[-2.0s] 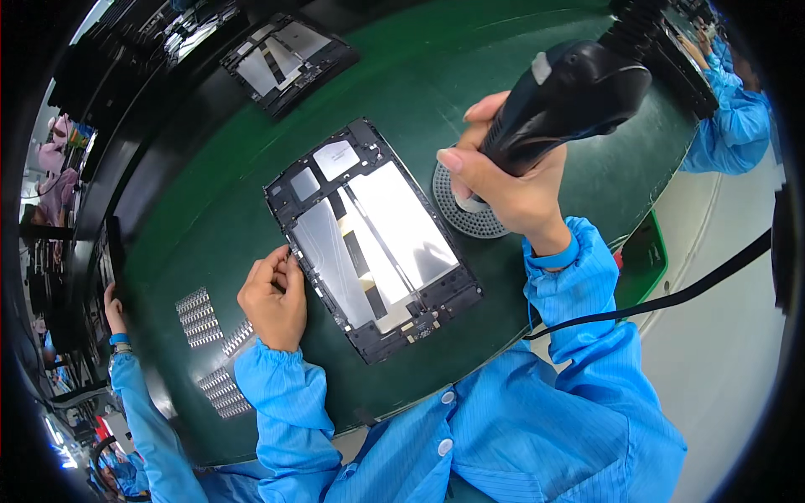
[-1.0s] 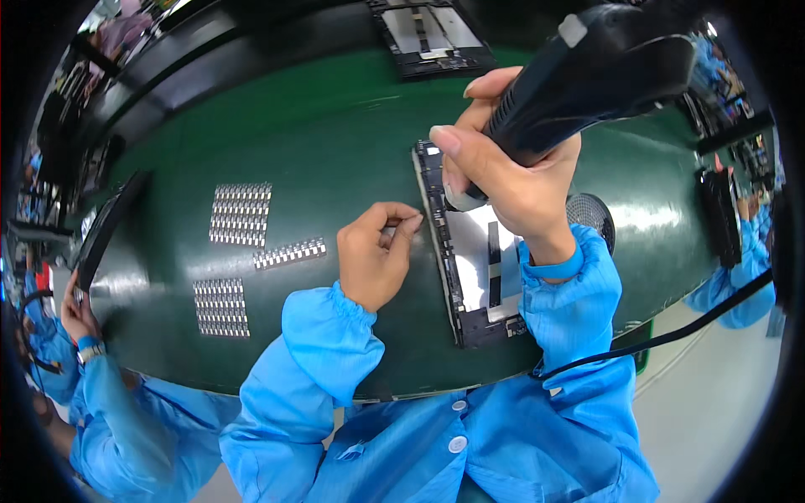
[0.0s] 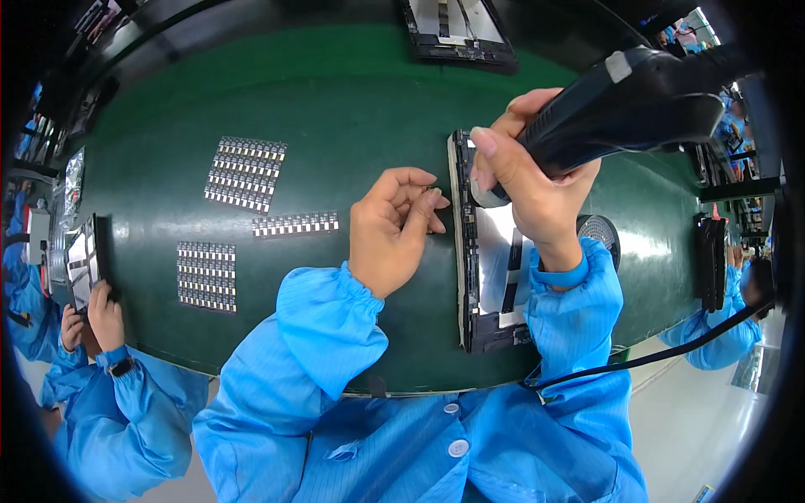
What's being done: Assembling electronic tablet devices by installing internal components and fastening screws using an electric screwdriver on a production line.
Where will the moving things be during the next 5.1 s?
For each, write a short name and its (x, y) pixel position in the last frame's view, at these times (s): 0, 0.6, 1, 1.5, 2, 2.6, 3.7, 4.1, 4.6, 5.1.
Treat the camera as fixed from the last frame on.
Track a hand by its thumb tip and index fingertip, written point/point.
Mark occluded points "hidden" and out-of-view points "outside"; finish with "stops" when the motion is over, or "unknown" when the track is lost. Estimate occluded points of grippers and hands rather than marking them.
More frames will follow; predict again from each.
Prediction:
black electric screwdriver: (597, 119) (681, 193) (646, 249) (543, 236) (551, 245) (635, 210) (697, 250) (688, 233) (686, 231) (698, 243)
open tablet with white rim: (498, 245) (511, 232) (555, 172) (570, 56) stops
open black tablet: (458, 25) (458, 25) (458, 25) (458, 25) (387, 6) (418, 127) (484, 242) (529, 232) (574, 242) (574, 242)
left hand: (431, 197)/(437, 183) (484, 358)/(498, 320) (462, 247)/(491, 217) (498, 85)/(496, 62) (364, 56)/(376, 8) (382, 227)/(415, 180) (448, 361)/(462, 315) (483, 345)/(507, 315) (479, 262)/(487, 250) (466, 226)/(462, 211)
right hand: (476, 133)/(500, 107) (603, 168)/(633, 142) (573, 278)/(593, 230) (520, 282)/(533, 256) (544, 285)/(557, 249) (603, 230)/(610, 206) (661, 227)/(672, 220) (648, 219)/(661, 209) (650, 219)/(662, 214) (666, 222)/(677, 213)

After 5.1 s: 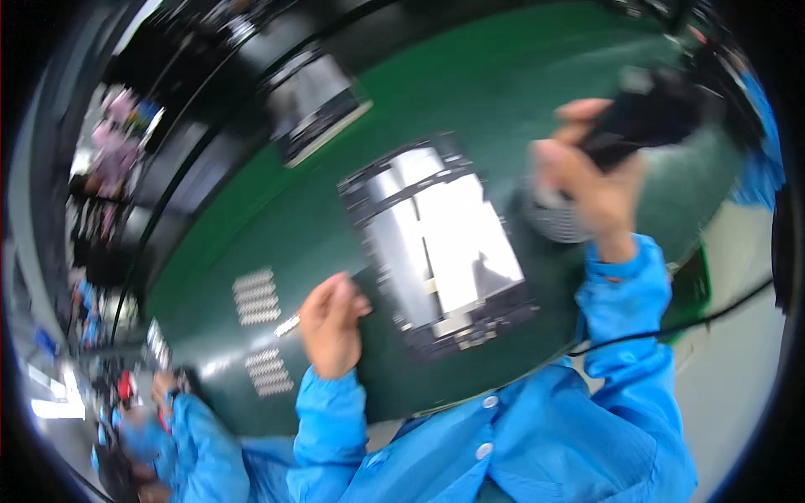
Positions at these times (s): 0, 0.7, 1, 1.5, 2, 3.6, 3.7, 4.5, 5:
black electric screwdriver: (629, 126) (662, 140) (674, 156) (419, 181) (328, 157) (661, 83) (681, 102) (614, 68) (608, 69)
left hand: (341, 288)/(344, 274) (372, 277)/(367, 260) (378, 251)/(375, 239) (394, 231)/(391, 223) (392, 230)/(389, 232) (383, 237)/(374, 244) (384, 244)/(374, 253) (387, 261)/(378, 267) (387, 259)/(379, 266)
right hand: (542, 145)/(562, 112) (610, 138)/(622, 96) (616, 152)/(629, 92) (357, 222)/(359, 124) (300, 216)/(298, 170) (532, 136)/(551, 71) (598, 106)/(618, 84) (531, 91)/(552, 76) (530, 93)/(551, 79)

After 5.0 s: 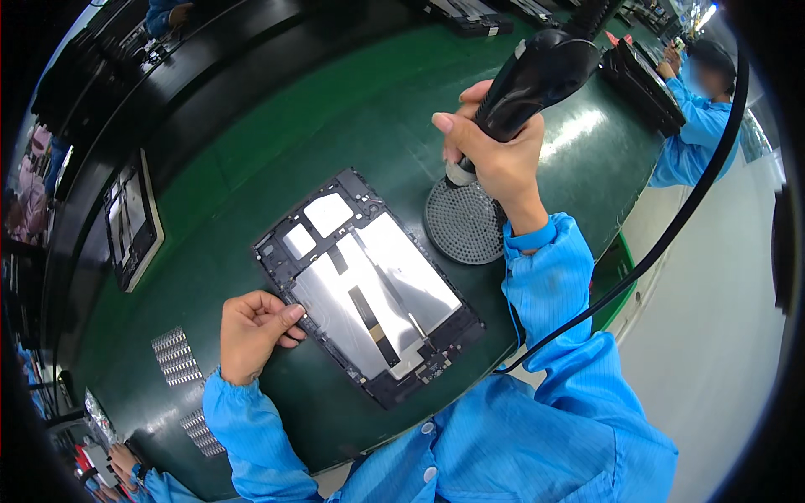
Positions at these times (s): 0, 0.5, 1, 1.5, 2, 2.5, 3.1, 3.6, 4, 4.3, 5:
black electric screwdriver: (526, 91) (384, 167) (298, 220) (249, 214) (251, 229) (245, 229) (256, 239) (247, 252) (180, 259) (191, 264) (197, 265)
left hand: (296, 306)/(289, 314) (291, 280)/(292, 283) (290, 279)/(290, 282) (293, 277)/(294, 283) (290, 276)/(292, 282) (291, 275)/(292, 282) (291, 276)/(292, 281) (159, 360)/(113, 296) (163, 317)/(40, 258) (191, 324)/(58, 261) (206, 350)/(97, 258)
right hand: (439, 119)/(462, 102) (301, 230)/(316, 150) (250, 280)/(249, 229) (218, 282)/(217, 238) (229, 295)/(211, 259) (223, 303)/(200, 248) (230, 313)/(211, 275) (220, 331)/(195, 291) (210, 324)/(187, 269) (218, 328)/(190, 283) (216, 330)/(187, 280)

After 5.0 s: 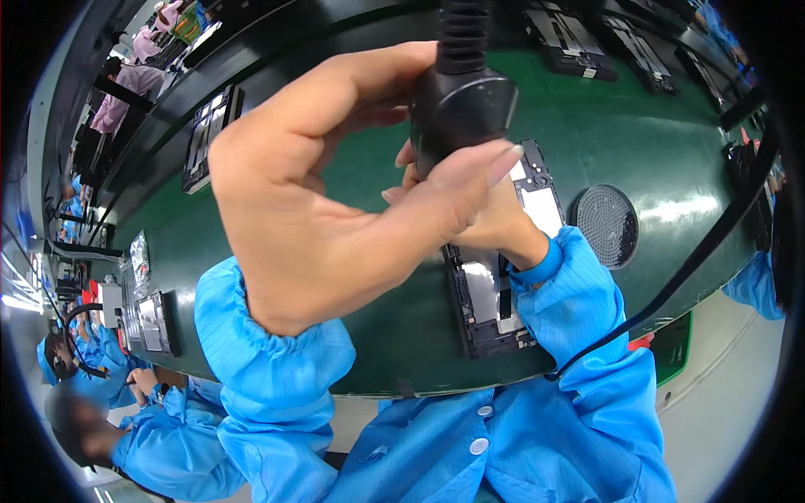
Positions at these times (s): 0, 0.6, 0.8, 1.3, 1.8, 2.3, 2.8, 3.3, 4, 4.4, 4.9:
black electric screwdriver: (459, 119) (436, 117) (430, 118) (448, 123) (631, 175) (630, 205) (621, 210) (611, 192) (605, 204) (584, 213) (581, 208)
open black tablet: (501, 254) (501, 254) (501, 254) (501, 254) (498, 251) (404, 158) (280, 86) stops
open black tablet: (569, 41) (569, 41) (569, 41) (569, 41) (569, 41) (569, 41) (569, 41) (569, 41) (481, 25) (464, 27) (481, 25)
left hand: (469, 165)/(422, 48) (453, 174)/(416, 62) (447, 172)/(408, 64) (423, 187)/(385, 114) (463, 276)/(453, 251) (445, 234)/(441, 202) (417, 156)/(397, 138) (483, 179)/(472, 150) (505, 67)/(497, 55) (496, 84)/(500, 66) (452, 68)/(458, 44)
right hand: (401, 195)/(397, 143) (395, 200)/(406, 161) (395, 204)/(406, 164) (406, 189)/(406, 138) (572, 198)/(579, 138) (664, 216)/(602, 146) (646, 229)/(590, 166) (565, 217)/(574, 165) (552, 220)/(577, 165) (519, 244)/(544, 187) (538, 235)/(555, 189)

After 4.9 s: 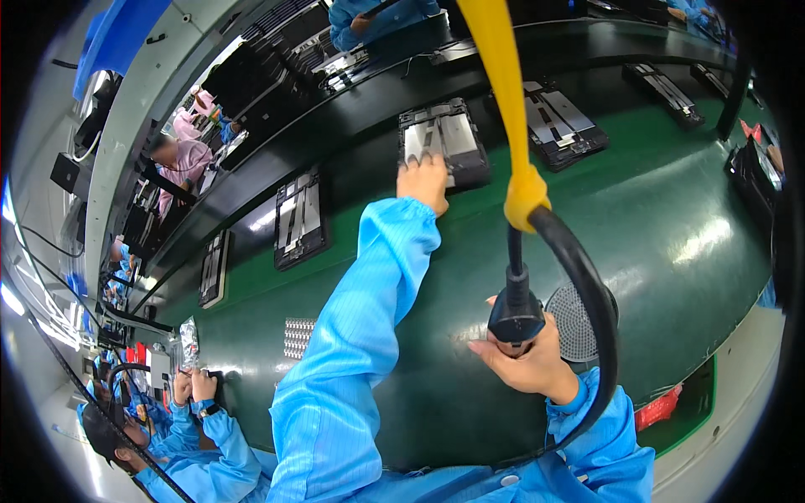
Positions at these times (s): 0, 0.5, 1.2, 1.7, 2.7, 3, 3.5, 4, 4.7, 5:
black electric screwdriver: (516, 321) (591, 271) (610, 274) (611, 275) (610, 273) (612, 272) (611, 274) (621, 272) (652, 247) (645, 226)
open black tablet: (443, 146) (455, 293) (469, 331) (469, 331) (469, 331) (469, 331) (469, 331) (476, 328) (493, 355) (488, 352)
narrow strip of metal clips: (325, 371) (325, 371) (353, 363) (375, 377) stops
small metal clip: hidden hidden hidden hidden (397, 347) (401, 329) (419, 315) (425, 317) (436, 357) (439, 359)
left hand: (430, 190)/(432, 164) (460, 373)/(459, 334) (339, 376)/(327, 364) (348, 388)/(344, 381) (390, 338)/(396, 336) (398, 322)/(401, 322) (416, 312)/(418, 309) (417, 312)/(406, 249) (435, 354)/(424, 290) (439, 355)/(427, 292)
right hand: (474, 349)/(488, 309) (531, 300)/(555, 252) (556, 285)/(574, 239) (546, 295)/(568, 244) (546, 293)/(568, 244) (545, 296)/(567, 248) (544, 297)/(570, 250) (544, 303)/(575, 246) (580, 262)/(605, 244) (580, 242)/(601, 225)

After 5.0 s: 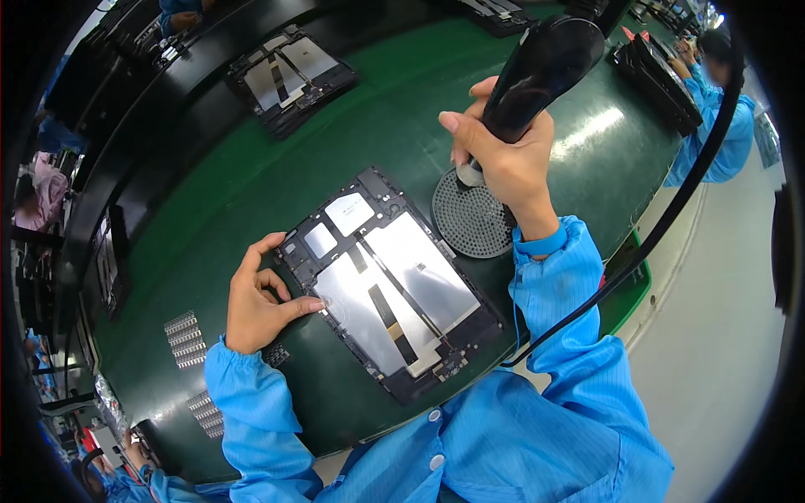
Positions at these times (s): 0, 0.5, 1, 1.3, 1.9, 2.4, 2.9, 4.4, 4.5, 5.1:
black electric screwdriver: (531, 86) (505, 77) (478, 71) (516, 83) (496, 93) (497, 93) (525, 98) (299, 231) (298, 234) (402, 221)
small metal clip: (323, 311) (333, 307) (304, 308) (307, 308) (312, 306) (312, 304) (314, 307) hidden hidden hidden
left hand: (322, 305)/(283, 237) (331, 303)/(292, 234) (303, 306)/(266, 240) (305, 305)/(270, 240) (309, 303)/(274, 240) (309, 300)/(278, 236) (311, 300)/(280, 236) (318, 287)/(289, 229) stops

